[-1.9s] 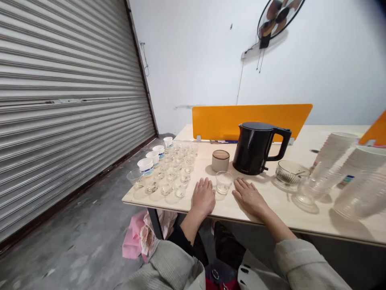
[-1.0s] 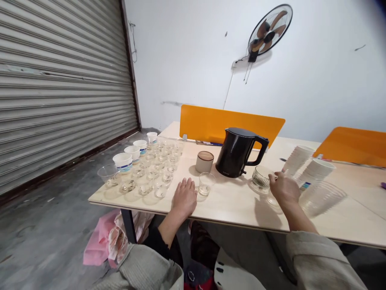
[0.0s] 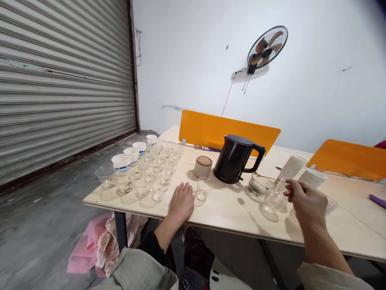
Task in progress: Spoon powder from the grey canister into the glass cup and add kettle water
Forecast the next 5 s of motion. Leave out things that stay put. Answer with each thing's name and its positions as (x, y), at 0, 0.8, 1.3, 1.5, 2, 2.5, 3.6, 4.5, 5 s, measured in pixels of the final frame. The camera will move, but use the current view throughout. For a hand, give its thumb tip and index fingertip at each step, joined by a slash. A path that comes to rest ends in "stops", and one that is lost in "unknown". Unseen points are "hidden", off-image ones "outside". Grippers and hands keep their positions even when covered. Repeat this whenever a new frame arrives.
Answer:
long gold spoon: (245, 184) (206, 185) (208, 185) (209, 184) (209, 185) (239, 175) (264, 184) stops

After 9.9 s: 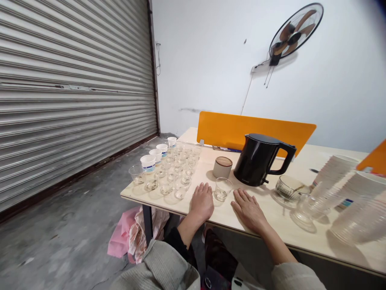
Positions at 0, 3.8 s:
left hand: (210, 197)/(210, 187) (221, 200)/(216, 192)
right hand: (233, 202)/(233, 192) (204, 147)/(208, 140)

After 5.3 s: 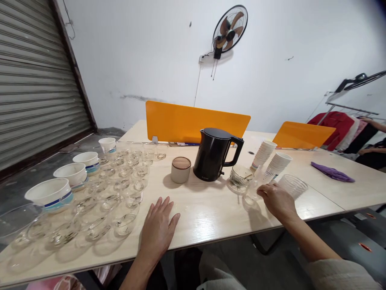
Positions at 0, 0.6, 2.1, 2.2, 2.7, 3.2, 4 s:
clear plastic cup: (258, 187) (260, 189) (180, 195) (180, 195) (182, 191) stops
right hand: (261, 190)/(259, 195) (266, 189)/(261, 192) (189, 196)/(183, 189) (188, 197)/(187, 183) (182, 195)/(186, 175) (184, 198)/(184, 173) (169, 167)/(174, 153)

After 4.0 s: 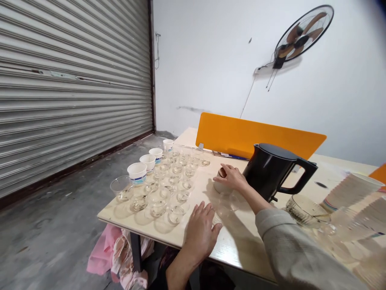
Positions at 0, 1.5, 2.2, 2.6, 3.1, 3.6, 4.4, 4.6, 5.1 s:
long gold spoon: (316, 216) (316, 216) (316, 216) (321, 218) (311, 222) (296, 230) (257, 236) (261, 229) (264, 225)
grey canister: (222, 183) (226, 232) (232, 236) stops
round wooden lid: (224, 172) (232, 224) (274, 237) (275, 241) stops
left hand: (219, 224)/(216, 209) (237, 250)/(228, 213) (238, 259)/(226, 214) (236, 258)/(223, 214) (236, 259)/(223, 214) (241, 262)/(224, 215) stops
right hand: (215, 177)/(220, 165) (222, 223)/(223, 206) (266, 234)/(270, 222) (317, 216)/(321, 212) unknown

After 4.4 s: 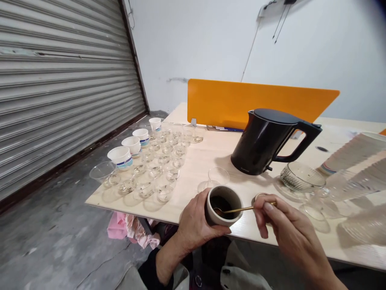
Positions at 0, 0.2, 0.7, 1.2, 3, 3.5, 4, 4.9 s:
long gold spoon: (244, 209) (249, 201) (253, 197) (252, 199) (253, 177) (324, 178) (312, 184) (312, 184)
round wooden lid: (258, 203) (258, 203) (258, 203) (258, 203) (258, 203) (258, 203) (258, 203) (238, 206)
right hand: (263, 203)/(255, 207) (274, 196)/(267, 198) (281, 198)/(274, 198) (277, 199)/(271, 199) (277, 182)/(267, 180) (334, 176)/(321, 173) (306, 199)/(314, 186) (235, 215)/(239, 184)

